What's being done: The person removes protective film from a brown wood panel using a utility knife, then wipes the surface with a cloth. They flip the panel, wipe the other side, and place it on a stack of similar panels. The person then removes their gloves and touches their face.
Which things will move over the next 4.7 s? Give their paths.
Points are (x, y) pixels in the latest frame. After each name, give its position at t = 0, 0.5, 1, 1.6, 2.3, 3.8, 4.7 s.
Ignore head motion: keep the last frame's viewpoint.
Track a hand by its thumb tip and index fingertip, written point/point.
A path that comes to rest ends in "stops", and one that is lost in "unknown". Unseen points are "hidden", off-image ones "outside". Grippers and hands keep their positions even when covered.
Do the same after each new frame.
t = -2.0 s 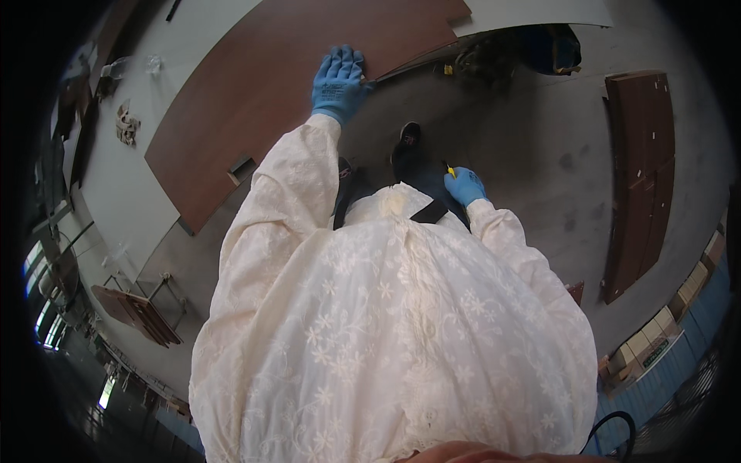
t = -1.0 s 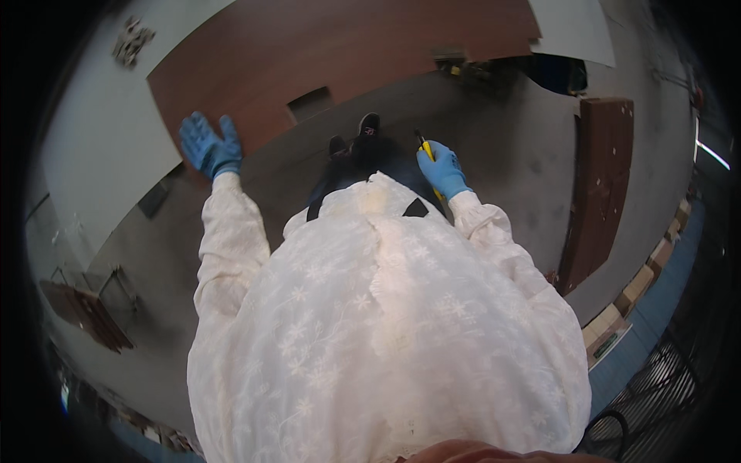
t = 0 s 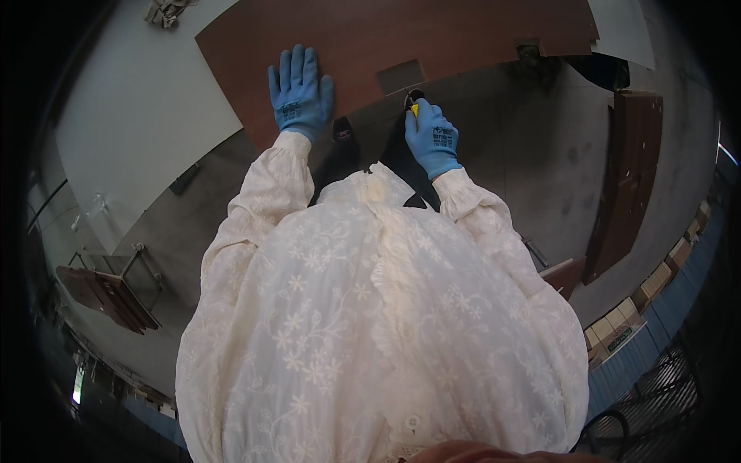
yellow utility knife: (415, 111) (405, 107) (421, 147) (389, 124) (405, 119) (389, 119) (445, 108)
left hand: (329, 78)/(311, 50) (330, 81)/(311, 52) (329, 85)/(309, 54) (329, 83)/(310, 53) (330, 80)/(319, 49) (373, 92)/(393, 75) (406, 96)/(402, 79)
right hand: (409, 114)/(418, 108) (403, 112)/(414, 112) (414, 147)/(421, 146) (373, 121)/(399, 95) (396, 118)/(407, 108) (387, 123)/(395, 129) (439, 112)/(447, 105)

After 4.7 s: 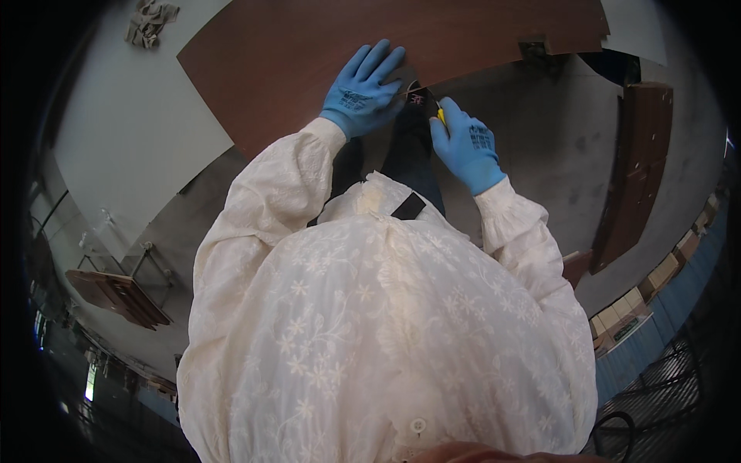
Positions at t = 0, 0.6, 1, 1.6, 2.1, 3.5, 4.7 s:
yellow utility knife: (441, 116) (432, 102) (432, 101) (429, 105) (432, 109) (428, 95) (430, 99)
left hand: (401, 102)/(396, 84) (390, 94)/(394, 88) (388, 93)/(393, 89) (390, 92)/(395, 87) (390, 93)/(390, 88) (388, 92)/(389, 87) (400, 96)/(399, 82)
right hand: (435, 120)/(444, 112) (431, 110)/(437, 104) (431, 105)/(435, 100) (428, 109)/(435, 109) (429, 113)/(436, 112) (436, 108)/(437, 111) (430, 105)/(435, 105)

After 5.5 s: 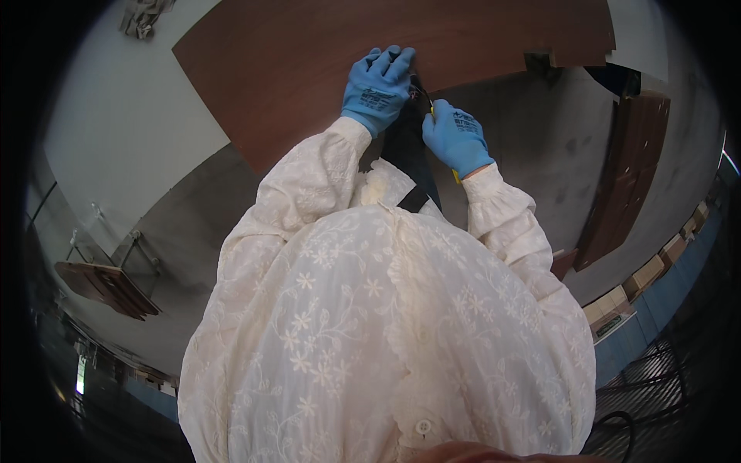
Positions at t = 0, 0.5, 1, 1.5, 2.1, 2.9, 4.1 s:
brown notched wood panel: (391, 29) (391, 29) (391, 29) (391, 29) (391, 29) (391, 29) outside
yellow utility knife: (433, 110) (425, 107) (444, 141) (456, 165) (504, 155) (608, 69) (635, 30)
left hand: (403, 83)/(405, 73) (403, 82)/(405, 73) (401, 83)/(407, 78) (416, 105)/(418, 67) (425, 85)/(431, 41) (438, 90)/(439, 38) unknown
right hand: (429, 117)/(436, 116) (425, 109)/(431, 108) (431, 139)/(435, 135) (448, 152)/(452, 151) (494, 139)/(498, 142) (593, 54)/(601, 60) unknown

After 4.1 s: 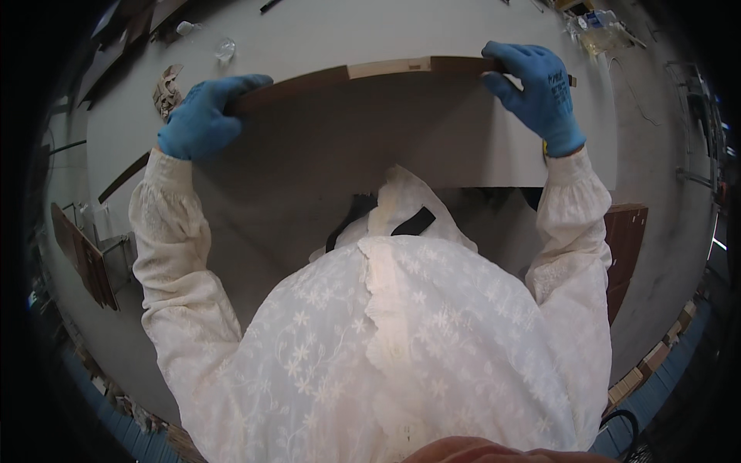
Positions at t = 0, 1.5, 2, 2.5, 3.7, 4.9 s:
brown notched wood panel: (365, 98) (335, 59) (338, 56) (336, 60) (358, 129) (352, 150)
left hand: (237, 116)/(266, 84) (268, 42)/(247, 40) (263, 41)/(247, 38) (262, 43)/(246, 40) (275, 184)/(294, 142) (333, 197)/(334, 180)
right hand: (484, 76)/(490, 53) outside outside outside (471, 152)/(465, 128) (430, 197)/(434, 172)

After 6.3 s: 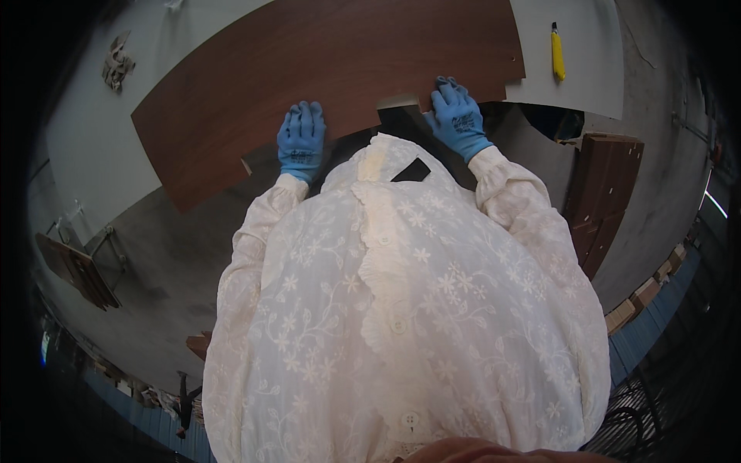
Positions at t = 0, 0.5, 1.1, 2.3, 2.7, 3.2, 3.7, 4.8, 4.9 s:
left hand: (319, 123)/(318, 104) (318, 125)/(318, 106) (317, 127)/(316, 108) (316, 125)/(315, 100) (287, 155)/(275, 163) (278, 140)/(287, 135) (269, 145)/(284, 138) (302, 152)/(280, 153) (271, 148)/(259, 169)
right hand: (430, 111)/(435, 93) (429, 114)/(434, 96) (424, 118)/(432, 98) (434, 116)/(438, 93) (442, 81)/(447, 65) (410, 10)/outside (400, 6)/outside (387, 10)/outside (389, 11)/outside

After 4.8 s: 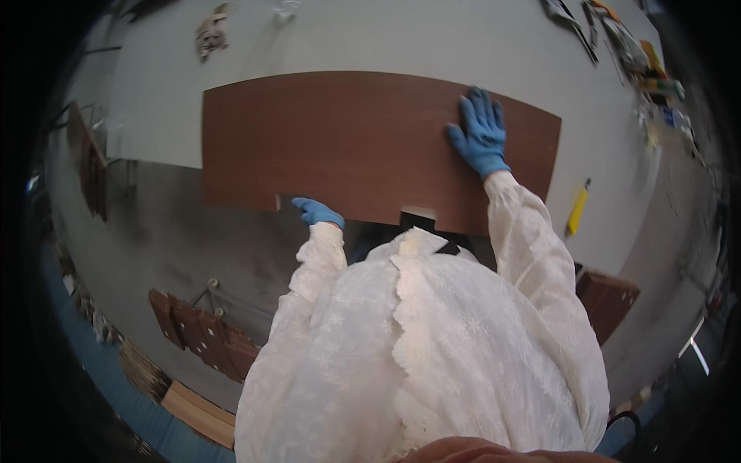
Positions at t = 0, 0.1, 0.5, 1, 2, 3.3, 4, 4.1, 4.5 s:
crumpled beige cloth: (212, 34) (212, 34) (212, 34) (221, 22) (358, 110) (540, 185) (450, 131) (347, 82) (223, 140)
left hand: (329, 204)/(311, 194) (306, 192)/(288, 202) (246, 87)/(212, 81) (234, 34)/(213, 27) (344, 151)/(345, 127) (274, 124)/(259, 106) (217, 166)/(202, 168) (215, 181)/(224, 181) (210, 178)/(229, 176)
right hand: (450, 124)/(464, 96) (452, 126)/(465, 98) (412, 113)/(429, 90) (394, 110)/(413, 91) (403, 109)/(427, 95) (523, 180)/(549, 172) (419, 116)/(448, 102) (327, 86)/(342, 68) (220, 157)/(211, 135)

